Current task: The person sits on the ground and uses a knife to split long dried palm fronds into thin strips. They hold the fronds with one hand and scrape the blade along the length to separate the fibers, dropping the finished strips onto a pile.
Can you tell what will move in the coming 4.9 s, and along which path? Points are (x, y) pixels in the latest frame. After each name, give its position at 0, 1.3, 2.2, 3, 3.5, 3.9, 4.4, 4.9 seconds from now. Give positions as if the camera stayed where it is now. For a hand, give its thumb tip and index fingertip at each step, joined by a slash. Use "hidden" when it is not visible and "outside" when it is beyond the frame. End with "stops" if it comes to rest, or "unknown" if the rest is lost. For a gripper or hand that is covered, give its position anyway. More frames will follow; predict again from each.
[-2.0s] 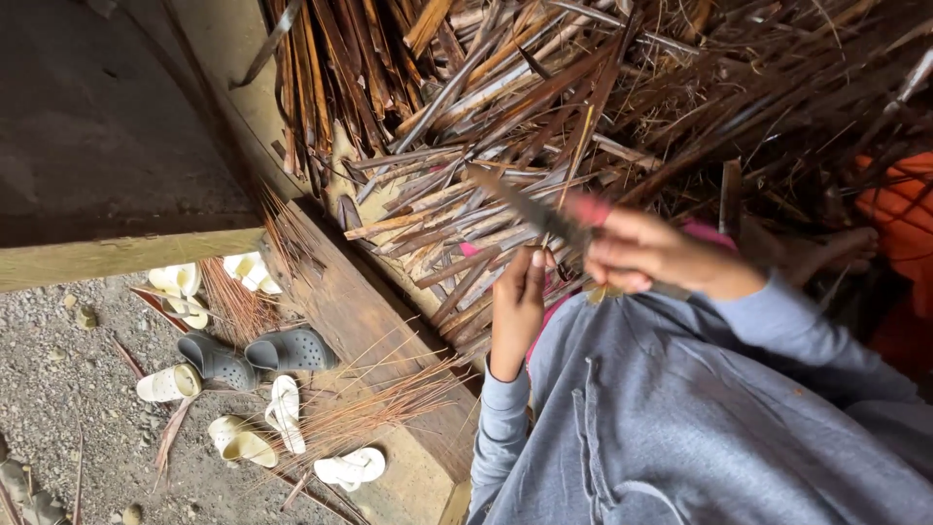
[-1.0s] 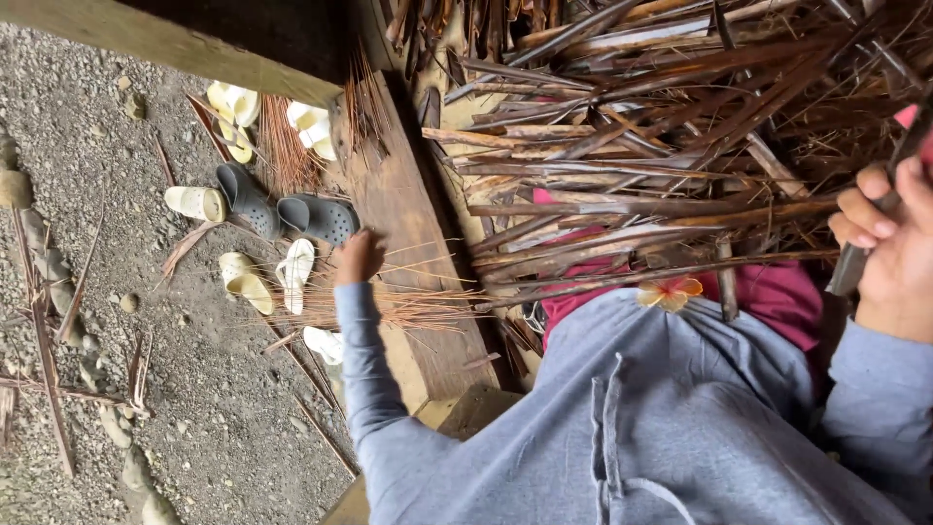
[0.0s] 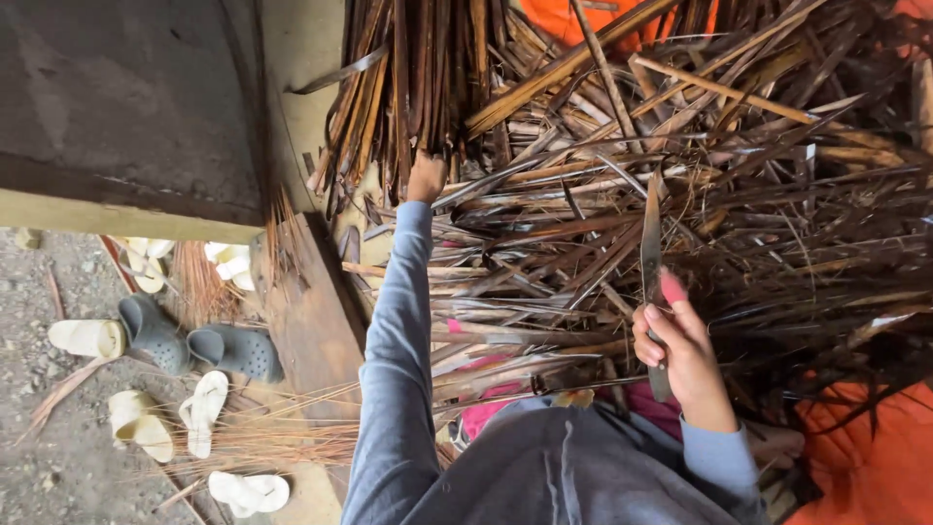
knife with a long blade: (652, 280) (548, 377) (556, 363) (533, 348) (539, 357) (553, 335) (677, 297) (742, 282)
long dried palm frond: (433, 66) (648, 287) (671, 308) (606, 267) (635, 282) (636, 277) (642, 305) (633, 319)
left hand: (441, 147)/(430, 139) (530, 373)/(525, 381) (522, 361)/(534, 349) (520, 374)/(514, 382) (518, 372)/(519, 376) (518, 375)/(526, 362) (481, 382)/(484, 381) (408, 376)/(422, 359)
right hand: (649, 312)/(658, 267) (568, 405)/(545, 356) (573, 383)/(554, 368) (554, 376)/(541, 342) (558, 389)/(537, 352) (575, 365)/(560, 348) (675, 315)/(679, 318) (734, 301)/(744, 313)

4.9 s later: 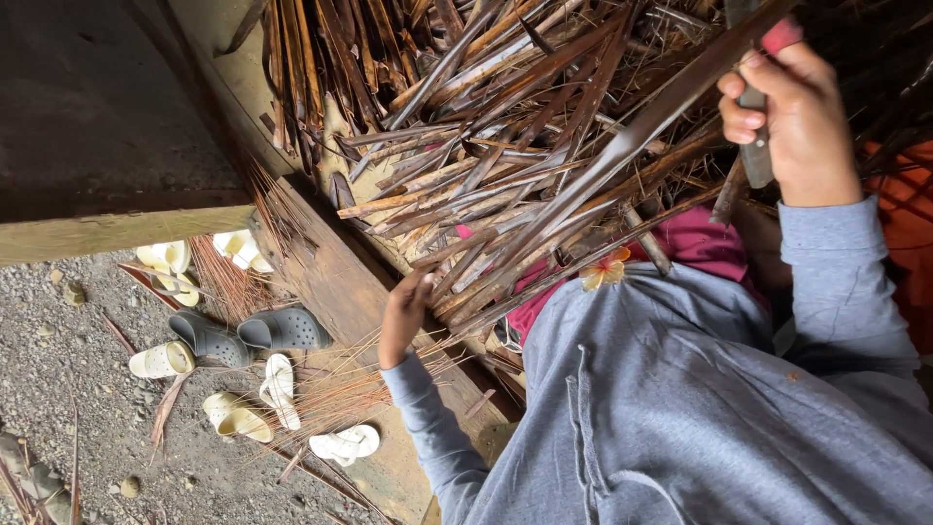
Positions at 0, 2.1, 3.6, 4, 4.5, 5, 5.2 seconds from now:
knife with a long blade: (744, 36) hidden (545, 213) (604, 152) (719, 64) (547, 207) (534, 238)
long dried palm frond: (634, 139) (591, 54) (587, 90) (593, 101) (590, 136) (627, 112) (596, 106)
left hand: (432, 286)/(440, 266) (561, 186)/(570, 197) (505, 245)/(514, 236) (477, 275)/(482, 246) (417, 275)/(418, 257) (499, 248)/(499, 242) (500, 251)/(504, 253)
right hand: (740, 65)/(755, 73) (926, 70)/(882, 83) (572, 240)/(546, 200) (626, 181)/(601, 149) (730, 98)/(722, 70) (573, 230)/(559, 211) (551, 258)/(529, 221)

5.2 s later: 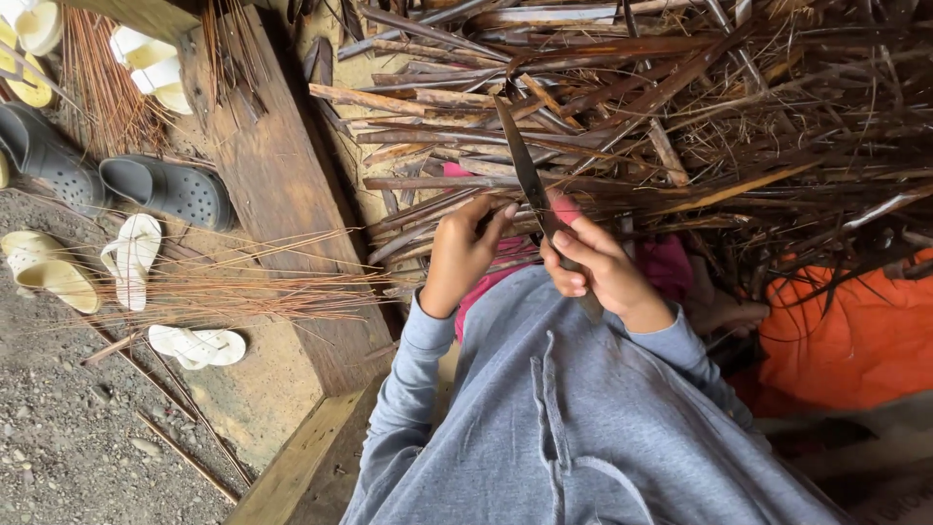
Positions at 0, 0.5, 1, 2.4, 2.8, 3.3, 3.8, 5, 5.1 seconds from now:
knife with a long blade: (545, 213) (589, 177) (638, 156) (584, 193) (578, 198) (679, 156) (588, 193) (731, 143) (704, 149)
long dried palm frond: (671, 117) (679, 107) (676, 120) (720, 115) (697, 116) (706, 130) (698, 128) (693, 138) (694, 136)
left hand: (508, 210)/(508, 215) (501, 214)/(502, 218) (486, 215)/(486, 214) (544, 204)/(558, 192) (544, 207)/(555, 205) (502, 219)/(514, 209) (530, 210)/(535, 209) (487, 220)/(489, 232) (496, 218)/(498, 213)
right hand: (557, 239)/(544, 194) (600, 210)/(593, 163) (639, 187)/(644, 193) (588, 236)/(592, 179) (593, 234)/(586, 182) (684, 200)/(699, 135) (606, 229)/(603, 169) (724, 187)/(738, 120) (699, 195)/(714, 130)

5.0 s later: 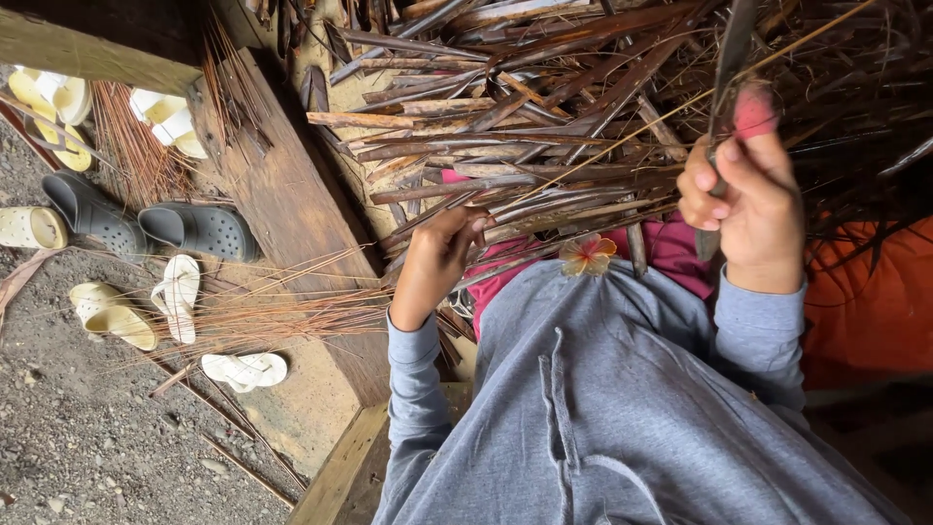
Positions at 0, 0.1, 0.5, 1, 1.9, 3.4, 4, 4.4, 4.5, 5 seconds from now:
knife with a long blade: (722, 109) (693, 120) (553, 203) (569, 184) (571, 190) (535, 208) (650, 135) (563, 198) (528, 225) (568, 182)
long dried palm frond: (678, 111) (679, 108) (688, 95) (653, 85) (667, 112) (631, 103) (637, 119) (634, 103) (628, 104) (618, 111)
left hand: (481, 223)/(485, 234) (488, 221)/(491, 215) (516, 210)/(522, 222) (504, 215)/(511, 231) (495, 220)/(505, 221) (505, 217)/(512, 220) (477, 228)/(484, 233) (496, 216)/(506, 228) (501, 217)/(509, 236) (509, 221)/(523, 235)
right hand: (720, 157)/(726, 84) (694, 169)/(703, 98) (573, 238)/(560, 177) (584, 219)/(569, 163) (592, 220)/(576, 163) (557, 243)/(540, 198) (657, 171)/(654, 116) (586, 231)/(578, 167) (556, 252)/(539, 197) (590, 218)/(576, 161)

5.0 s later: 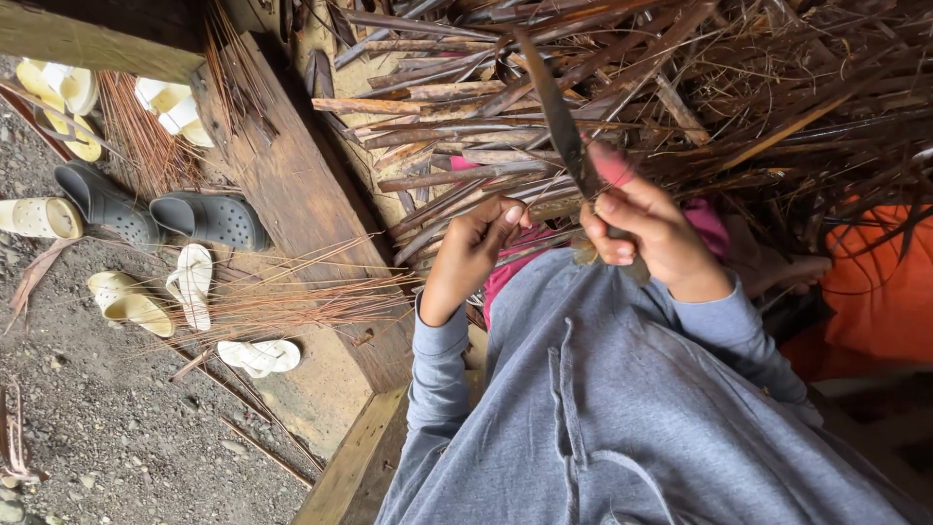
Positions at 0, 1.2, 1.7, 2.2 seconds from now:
knife with a long blade: (580, 168) (614, 131) (585, 172) (604, 165)
long dried palm frond: (634, 90) (647, 100) (642, 97) (653, 94)
left hand: (518, 210)/(533, 223) (476, 223)/(486, 228) (518, 222)/(527, 210) (540, 209)/(548, 212)
right hand: (602, 205)/(588, 145) (632, 171)/(617, 114) (607, 211)/(589, 150) (621, 202)/(613, 140)

